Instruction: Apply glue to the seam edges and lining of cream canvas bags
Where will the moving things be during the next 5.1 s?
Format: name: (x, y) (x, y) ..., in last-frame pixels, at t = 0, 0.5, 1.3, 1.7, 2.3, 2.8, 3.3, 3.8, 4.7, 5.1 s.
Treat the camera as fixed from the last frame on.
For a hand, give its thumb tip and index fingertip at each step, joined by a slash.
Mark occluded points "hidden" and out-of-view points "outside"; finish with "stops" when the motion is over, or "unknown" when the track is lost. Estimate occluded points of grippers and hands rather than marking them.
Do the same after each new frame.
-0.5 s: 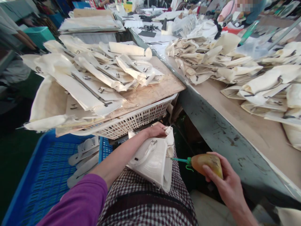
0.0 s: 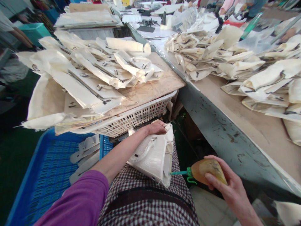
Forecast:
amber glue squeeze bottle with green nozzle: (206, 171) (206, 176) (206, 180) (206, 169) (231, 185) (224, 187) (209, 178) (208, 176) (207, 182) (208, 180)
left hand: (169, 134)/(169, 134) (169, 134)/(168, 134) (169, 135)/(169, 134) (170, 135)/(170, 135) (170, 136)/(169, 136) (162, 142)/(172, 147) (159, 143)/(169, 146) (159, 145)/(167, 150) (159, 147)/(167, 152) (159, 148)/(168, 154)
right hand: (206, 171)/(207, 159) (204, 176)/(205, 162) (205, 180)/(205, 167) (203, 171)/(209, 158) (237, 181)/(226, 168) (226, 187)/(228, 175) (206, 178)/(212, 169) (207, 174)/(209, 168) (207, 180)/(209, 173) (207, 178)/(212, 171)

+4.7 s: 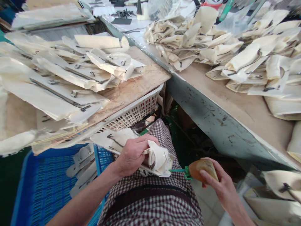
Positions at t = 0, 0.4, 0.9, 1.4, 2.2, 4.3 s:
amber glue squeeze bottle with green nozzle: (202, 170) (202, 168) (201, 168) (210, 178) (203, 178) (202, 180)
cream handbag with handles and lining: (141, 155) (141, 155) (139, 157) (132, 162) (131, 165) (133, 162)
left hand: (148, 147)/(157, 150) (149, 148)/(158, 152) (147, 150)/(157, 154) (146, 159)/(155, 163) (148, 166)/(155, 169) (147, 164)/(155, 167)
right hand: (201, 169)/(202, 161) (200, 167)/(206, 158) (200, 166)/(203, 159) (209, 174)/(209, 168) (202, 173)/(204, 169) (201, 175)/(203, 171)

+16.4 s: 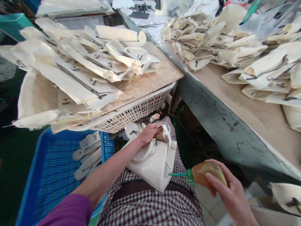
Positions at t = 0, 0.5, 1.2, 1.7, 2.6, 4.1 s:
amber glue squeeze bottle with green nozzle: (207, 175) (208, 177) (213, 174) (268, 188) (208, 170) (207, 173)
cream handbag with handles and lining: (152, 158) (152, 158) (151, 158) (160, 145) (143, 158) (140, 159)
right hand: (206, 171)/(207, 164) (207, 172)/(208, 166) (213, 169)/(216, 164) (281, 185)/(257, 170) (208, 170)/(210, 162) (206, 172)/(209, 163)

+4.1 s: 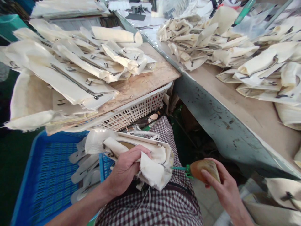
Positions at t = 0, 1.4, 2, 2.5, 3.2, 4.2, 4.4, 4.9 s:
amber glue squeeze bottle with green nozzle: (204, 171) (203, 168) (204, 170) (203, 170) (203, 171) (201, 169) (202, 170) (203, 178)
cream handbag with handles and lining: (136, 158) (136, 157) (136, 157) (136, 157) (128, 164) (128, 163) stops
left hand: (145, 158)/(149, 165) (147, 157)/(153, 164) (147, 157)/(153, 164) (147, 157)/(152, 164) (137, 168)/(142, 173) (139, 169)/(146, 175) (141, 167)/(148, 173) (140, 164)/(146, 170)
right hand: (202, 169)/(206, 161) (202, 166)/(208, 158) (202, 167)/(207, 159) (202, 170)/(205, 162) (202, 169)/(205, 161) (200, 164)/(204, 161) (200, 165)/(201, 163) (201, 173)/(198, 172)

